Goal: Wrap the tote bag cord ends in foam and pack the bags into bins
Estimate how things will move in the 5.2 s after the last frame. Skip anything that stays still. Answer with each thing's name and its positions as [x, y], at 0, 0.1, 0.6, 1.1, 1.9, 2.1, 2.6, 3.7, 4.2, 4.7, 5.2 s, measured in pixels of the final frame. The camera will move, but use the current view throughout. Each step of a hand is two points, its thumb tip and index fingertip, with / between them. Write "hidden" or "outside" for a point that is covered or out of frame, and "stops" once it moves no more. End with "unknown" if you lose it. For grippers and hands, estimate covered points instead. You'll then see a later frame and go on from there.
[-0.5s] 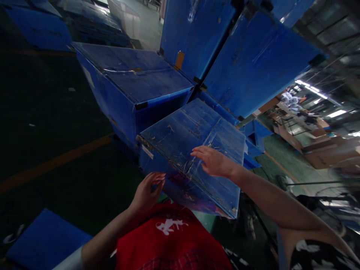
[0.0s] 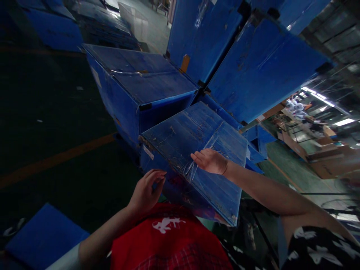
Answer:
left hand: [164, 180]/[167, 175] [169, 174]/[173, 169] [202, 165]/[191, 163] [188, 172]/[189, 171] [195, 176]/[196, 175] [193, 171]/[190, 172] [194, 175]/[187, 176] [179, 179]/[182, 176] [184, 178]/[184, 175] [183, 172]/[184, 171] [180, 172]/[180, 170]
right hand: [197, 160]/[192, 157] [198, 159]/[198, 159] [202, 158]/[200, 158] [200, 158]/[201, 160] [205, 182]/[200, 183] [209, 189]/[207, 185] [178, 214]/[177, 209] [181, 185]/[184, 185] [176, 178]/[174, 178] [181, 180]/[186, 177] [182, 177]/[181, 177]

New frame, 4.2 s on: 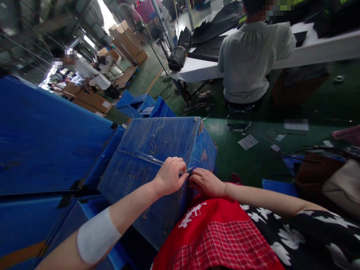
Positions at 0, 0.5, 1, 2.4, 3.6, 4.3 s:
left hand: [187, 174]/[184, 175] [182, 176]/[181, 177] [183, 181]/[181, 181] [184, 189]/[182, 183] stops
right hand: [190, 181]/[191, 182] [189, 176]/[185, 172] [186, 176]/[187, 176] [189, 181]/[189, 183] [194, 177]/[195, 177] [199, 178]/[196, 176]

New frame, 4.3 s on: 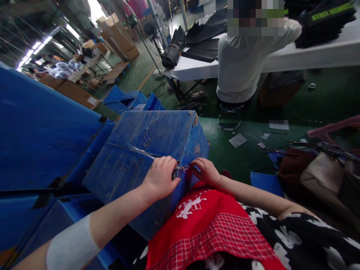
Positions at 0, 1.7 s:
clear packing tape strip: [146, 154] outside
left hand: [178, 177]/[175, 170] outside
right hand: [193, 169]/[190, 167] [180, 165]/[159, 155]

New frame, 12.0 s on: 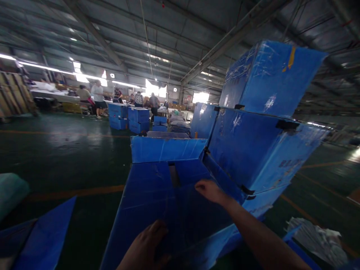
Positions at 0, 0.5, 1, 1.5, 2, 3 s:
blue corrugated plastic box: [174, 206] [181, 207] [183, 215] stops
left hand: [161, 259]/[168, 232] [163, 252]/[171, 236] [118, 239]/[111, 214] outside/[146, 229] [133, 257]/[135, 224] [98, 195]/[104, 187]
right hand: [196, 189]/[194, 189] [181, 151]/[181, 141] [191, 186]/[190, 179] [223, 193]/[223, 189] [194, 182]/[194, 170] [190, 181]/[199, 178]

